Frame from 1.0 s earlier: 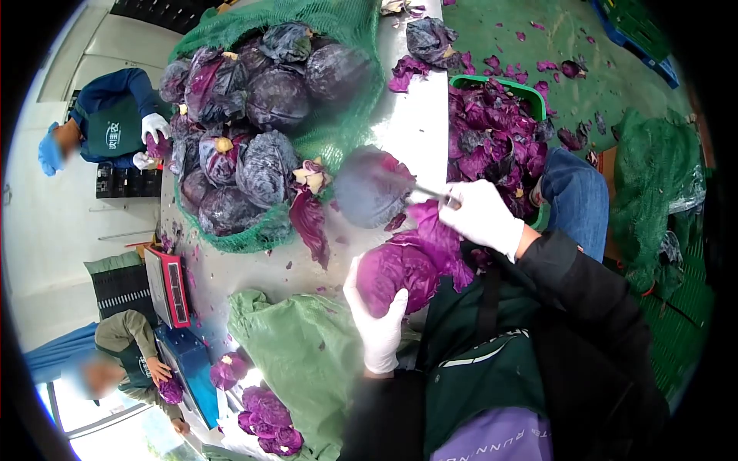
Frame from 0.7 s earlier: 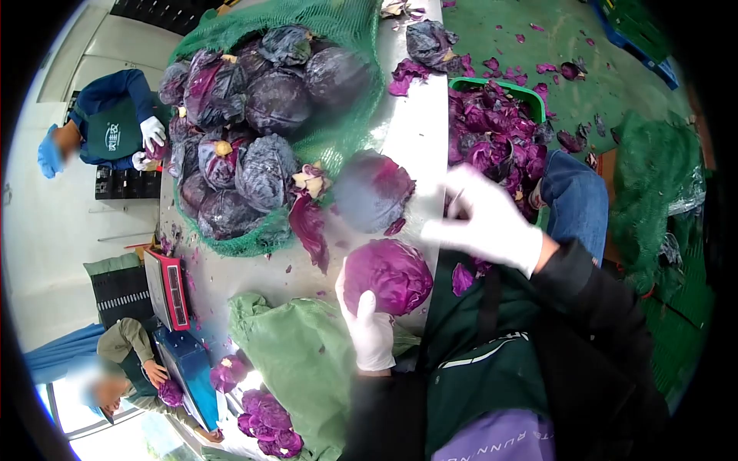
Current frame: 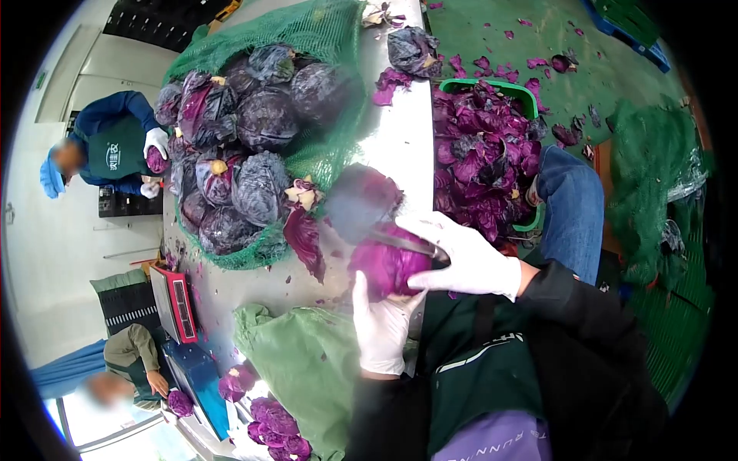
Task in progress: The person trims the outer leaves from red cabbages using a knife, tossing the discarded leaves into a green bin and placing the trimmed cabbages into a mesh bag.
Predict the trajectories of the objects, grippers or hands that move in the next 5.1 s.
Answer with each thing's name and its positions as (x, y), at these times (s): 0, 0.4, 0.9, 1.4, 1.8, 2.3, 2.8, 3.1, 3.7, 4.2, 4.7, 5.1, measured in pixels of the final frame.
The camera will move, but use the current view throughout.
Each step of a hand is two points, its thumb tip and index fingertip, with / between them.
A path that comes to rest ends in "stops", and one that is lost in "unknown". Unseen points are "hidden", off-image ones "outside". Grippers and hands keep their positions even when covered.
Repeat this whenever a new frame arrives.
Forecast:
peeled red cabbage: (390, 265) (401, 239) (413, 225) (419, 224) (396, 252) (402, 253) (407, 249) (407, 252) (385, 259) (391, 261) (400, 257) (373, 258)
knife: (406, 244) (400, 189) (420, 222) (426, 171) (410, 192) (387, 223) (410, 178) (390, 216) (402, 191) (393, 232) (412, 233) (417, 138)
large purple cabbage leaf: hidden hidden hidden (436, 194) (451, 130) hidden hidden hidden hidden hidden hidden hidden
small purple cabbage leaf: hidden hidden hidden hidden hidden hidden hidden (422, 227) (424, 172) (416, 196) stops
left hand: (356, 275)/(381, 251) (409, 268)/(351, 239) (434, 243)/(383, 208) (438, 248)/(383, 221) (410, 280)/(358, 246) (420, 275)/(380, 232) (408, 273)/(378, 229) (413, 283)/(385, 232) (390, 291)/(347, 253) (375, 280)/(362, 258) (378, 270)/(376, 247) (341, 271)/(375, 248)
right hand: (415, 282)/(401, 222) (406, 218)/(402, 195) (448, 242)/(444, 194) (454, 200)/(444, 189) (475, 127)/(468, 116) (414, 254)/(402, 208) (424, 238)/(411, 188) (422, 235)/(415, 204) (422, 231)/(403, 190) (417, 265)/(416, 236) (428, 240)/(430, 226) (440, 177)/(441, 157)

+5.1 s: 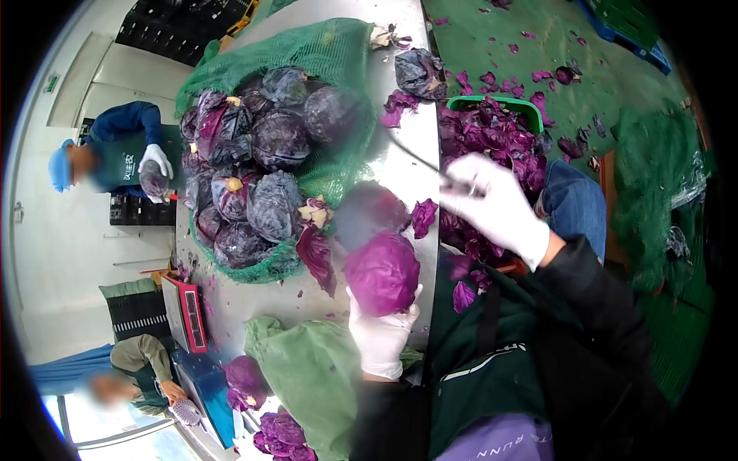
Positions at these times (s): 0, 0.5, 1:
peeled red cabbage: (382, 274) (360, 293) (250, 396)
knife: (422, 161) (387, 251) (344, 313)
left hand: (351, 286)/(384, 264) (350, 303)/(385, 289) (241, 414)/(241, 399)
right hand: (444, 198)/(444, 179) (384, 272)/(371, 248) (382, 326)/(360, 311)

